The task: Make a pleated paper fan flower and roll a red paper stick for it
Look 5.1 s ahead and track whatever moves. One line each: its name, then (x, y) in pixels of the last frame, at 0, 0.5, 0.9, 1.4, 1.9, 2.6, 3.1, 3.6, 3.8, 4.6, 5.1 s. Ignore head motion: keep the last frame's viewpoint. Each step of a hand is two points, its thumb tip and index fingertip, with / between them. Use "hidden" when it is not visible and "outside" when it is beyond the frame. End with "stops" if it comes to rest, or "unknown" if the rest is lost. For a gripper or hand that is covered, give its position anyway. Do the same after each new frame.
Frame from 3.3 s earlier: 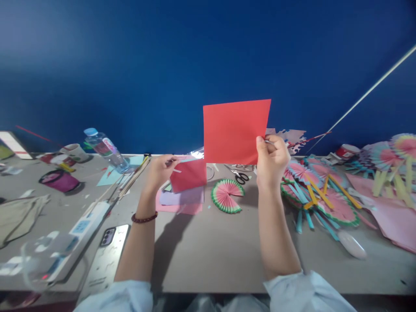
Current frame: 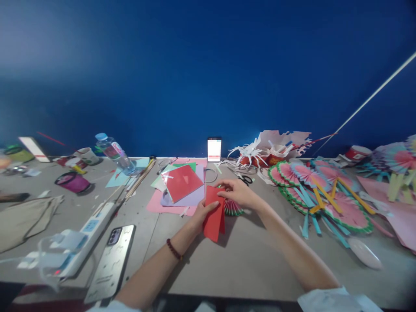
red paper sheet: (214, 213) (213, 214) (212, 214) (211, 214) (212, 214) (214, 213) (218, 206) (222, 210) stops
left hand: (220, 202)/(219, 199) (219, 203)/(218, 201) (217, 203)/(217, 204) (216, 203)/(215, 204) (217, 202)/(216, 203) (219, 202)/(216, 198) (225, 184)/(223, 181) (231, 181)/(226, 178) (232, 182)/(227, 178) (231, 182)/(226, 177) (229, 179)/(226, 176)
right hand: (218, 193)/(214, 189) (225, 197)/(216, 192) (222, 195)/(215, 191) (219, 195)/(214, 191) (219, 195)/(214, 188) (220, 192)/(217, 190) (227, 184)/(224, 182) (234, 184)/(231, 178) (235, 183)/(231, 178) (234, 180)/(232, 177) (234, 177)/(231, 175)

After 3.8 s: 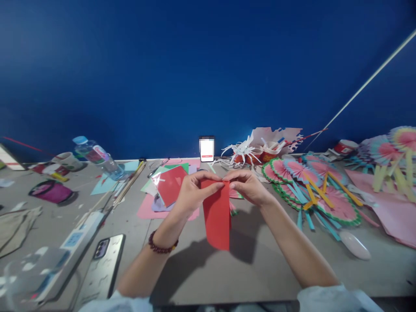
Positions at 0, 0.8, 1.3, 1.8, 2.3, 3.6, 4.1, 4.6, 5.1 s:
red paper sheet: (217, 215) (217, 214) (216, 211) (216, 206) (216, 199) (219, 193) (220, 191) (219, 191) (217, 198)
left hand: (225, 185)/(219, 181) (224, 185)/(219, 180) (221, 182)/(219, 179) (220, 180)/(219, 178) (220, 176)/(216, 173) (214, 171)/(213, 178) (216, 173)/(216, 180) (216, 172)/(214, 180) (216, 176)/(216, 176)
right hand: (227, 186)/(224, 180) (226, 182)/(225, 179) (227, 179)/(224, 177) (224, 178)/(223, 178) (225, 174)/(227, 176) (227, 169)/(231, 172) (229, 168)/(233, 170) (231, 166)/(233, 169) (217, 181)/(216, 174)

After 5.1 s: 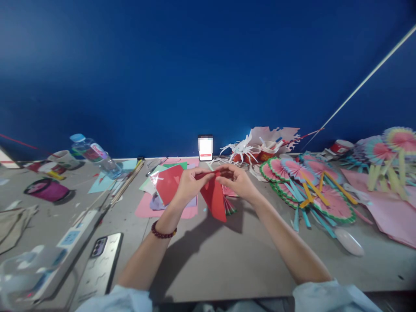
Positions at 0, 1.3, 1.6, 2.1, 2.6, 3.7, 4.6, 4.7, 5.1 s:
red paper sheet: (215, 196) (211, 187) (208, 185) (207, 185) (207, 186) (219, 228) (222, 215) stops
left hand: (215, 174)/(214, 174) (200, 175)/(209, 178) (197, 172)/(204, 173) (198, 173)/(204, 174) (198, 174)/(204, 175) (212, 215)/(218, 218) (213, 205)/(218, 208) stops
right hand: (215, 179)/(215, 172) (220, 180)/(214, 178) (222, 173)/(219, 170) (224, 172)/(219, 172) (227, 174)/(218, 173) (236, 216)/(225, 214) (236, 204)/(229, 205) stops

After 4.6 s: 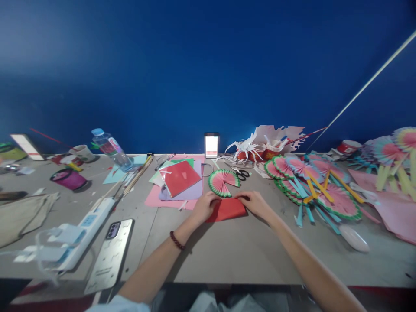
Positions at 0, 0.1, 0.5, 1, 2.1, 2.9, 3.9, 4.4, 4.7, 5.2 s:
left hand: (217, 199)/(223, 202) (217, 199)/(223, 202) (218, 200)/(223, 202) (218, 201)/(224, 203) (235, 216)/(233, 211) (250, 256)/(239, 215) (241, 248)/(239, 216) (224, 237)/(222, 218) (210, 239)/(211, 221) (222, 239)/(221, 221)
right hand: (240, 198)/(233, 200) (240, 198)/(233, 200) (241, 199)/(233, 200) (242, 201)/(235, 202) (225, 198)/(229, 196) unknown

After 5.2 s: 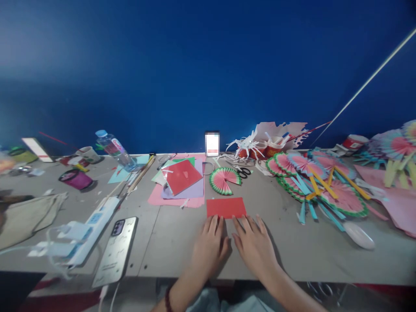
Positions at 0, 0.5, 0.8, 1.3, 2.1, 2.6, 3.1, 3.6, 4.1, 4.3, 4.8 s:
left hand: (223, 236)/(223, 219) (220, 239)/(224, 220) (219, 239)/(224, 220) (223, 243)/(231, 226) stops
right hand: (237, 231)/(232, 218) (233, 228)/(229, 220) (252, 226)/(244, 219) (238, 216)/(242, 222) (234, 211)/(237, 218) (238, 205)/(240, 212) (242, 200)/(244, 207) (244, 197)/(247, 204) (233, 217)/(236, 224) (233, 217)/(236, 224) (234, 214)/(237, 221)

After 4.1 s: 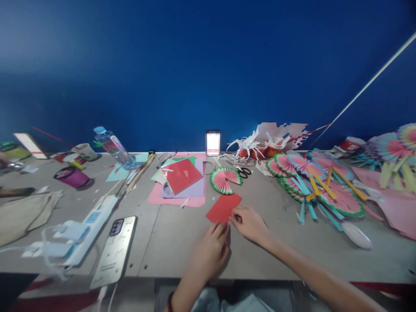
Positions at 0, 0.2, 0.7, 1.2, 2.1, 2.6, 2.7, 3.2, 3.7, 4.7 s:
red paper sheet: (224, 208) (224, 208) (224, 208) (224, 208) (222, 208) (223, 208) (224, 208) (243, 211) (245, 225) (245, 224)
left hand: (222, 244)/(232, 226) (222, 245)/(233, 226) (222, 244)/(233, 227) (221, 245)/(232, 227) (221, 244)/(232, 227) (222, 244)/(233, 227) (223, 244)/(234, 229) (226, 243)/(231, 225) (230, 252)/(239, 233) (229, 253)/(240, 234)
right hand: (233, 217)/(237, 224) (233, 216)/(236, 223) (235, 213)/(237, 220) (238, 208)/(239, 214) (241, 201)/(242, 207) (245, 194)/(244, 198) (245, 196)/(242, 196) (252, 231)/(242, 221) (242, 219)/(238, 221) (236, 211)/(236, 214)

